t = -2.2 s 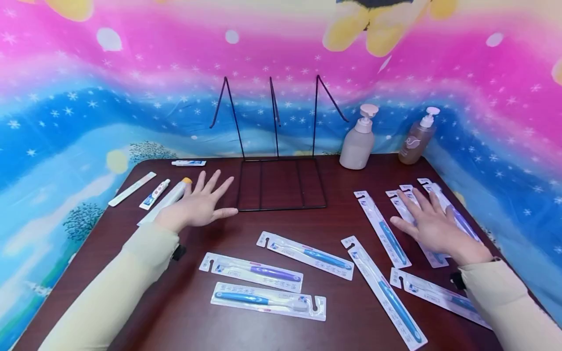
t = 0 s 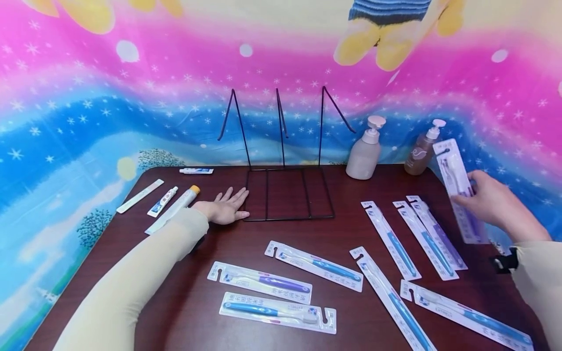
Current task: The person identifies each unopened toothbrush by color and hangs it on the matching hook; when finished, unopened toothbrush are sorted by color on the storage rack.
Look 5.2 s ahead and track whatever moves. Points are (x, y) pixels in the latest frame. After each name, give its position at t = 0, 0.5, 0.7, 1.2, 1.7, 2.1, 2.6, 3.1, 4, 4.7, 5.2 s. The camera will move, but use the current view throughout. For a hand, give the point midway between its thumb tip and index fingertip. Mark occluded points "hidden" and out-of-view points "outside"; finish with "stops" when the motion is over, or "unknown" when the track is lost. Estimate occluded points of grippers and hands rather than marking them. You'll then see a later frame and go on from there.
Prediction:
packaged purple toothbrush: (460, 192) (379, 179) (364, 176) (356, 168) (336, 140) (328, 127) (326, 127) stops
right hand: (449, 189) (371, 177) (355, 174) (347, 166) (327, 135) (321, 124) (319, 125) (318, 125) (399, 195) (426, 226) (433, 227)

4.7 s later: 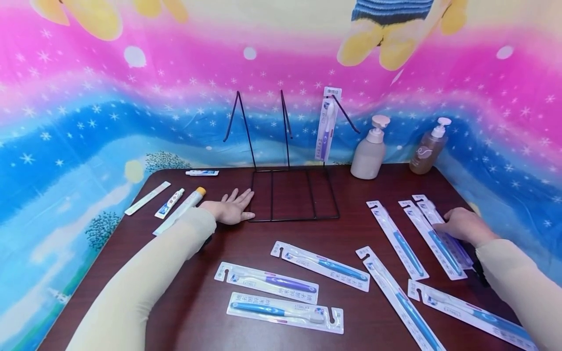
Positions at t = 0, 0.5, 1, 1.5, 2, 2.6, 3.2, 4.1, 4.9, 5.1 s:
packaged purple toothbrush: (443, 231) (449, 231) (428, 206) (396, 170) (361, 170) (351, 158) (338, 141) stops

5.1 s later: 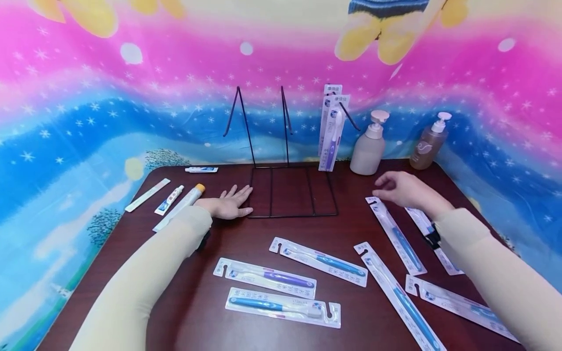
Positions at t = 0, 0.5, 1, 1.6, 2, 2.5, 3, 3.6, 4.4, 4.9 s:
packaged blue toothbrush: (427, 229) (427, 229) (435, 235) (438, 226) (423, 192) (345, 189) (300, 173) (293, 155) (287, 128) (285, 126)
right hand: (370, 189) (391, 218) (418, 224) (421, 221) (411, 192) (336, 191) (292, 175) (284, 154) (279, 130) (277, 130)

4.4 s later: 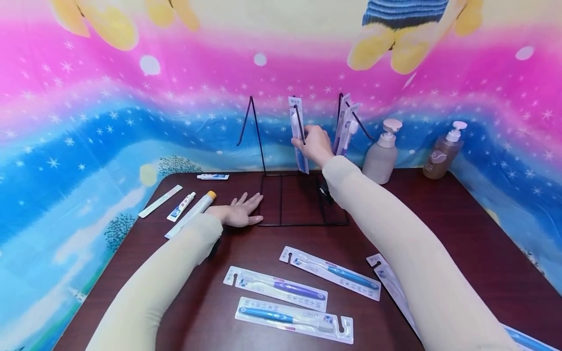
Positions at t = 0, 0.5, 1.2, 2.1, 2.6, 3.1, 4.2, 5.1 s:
packaged blue toothbrush: hidden hidden hidden (412, 245) (423, 243) (439, 215) (323, 187) (308, 164)
right hand: (291, 138) (289, 138) (297, 159) (397, 231) (409, 232) (425, 212) (315, 193) (299, 166)

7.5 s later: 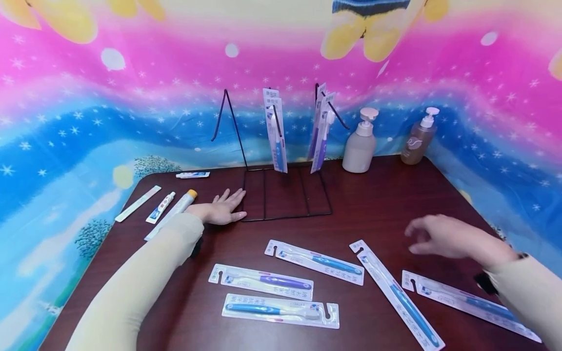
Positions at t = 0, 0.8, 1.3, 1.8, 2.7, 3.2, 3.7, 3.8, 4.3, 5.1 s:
packaged blue toothbrush: (467, 304) (462, 301) (457, 289) (380, 217) (288, 174) (281, 159) (277, 148) stops
right hand: (401, 244) (436, 291) (434, 283) (369, 214) (277, 164) (271, 149) (268, 139) (268, 139) (271, 144) (331, 211)

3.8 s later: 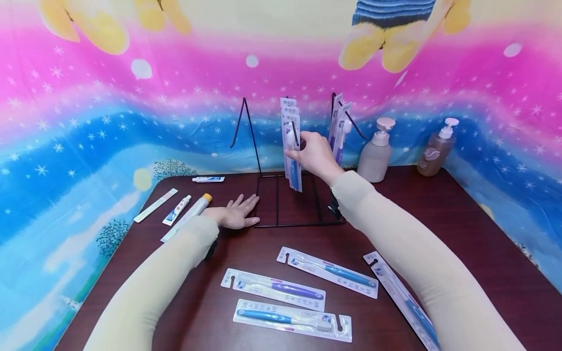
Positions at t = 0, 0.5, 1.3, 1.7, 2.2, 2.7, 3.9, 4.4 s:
packaged blue toothbrush: (408, 303) (408, 303) (408, 303) (413, 306) (437, 303) (428, 249) (306, 179) (297, 165)
right hand: (284, 146) (287, 151) (346, 219) (388, 276) (413, 286) (410, 245) (294, 175) (288, 161)

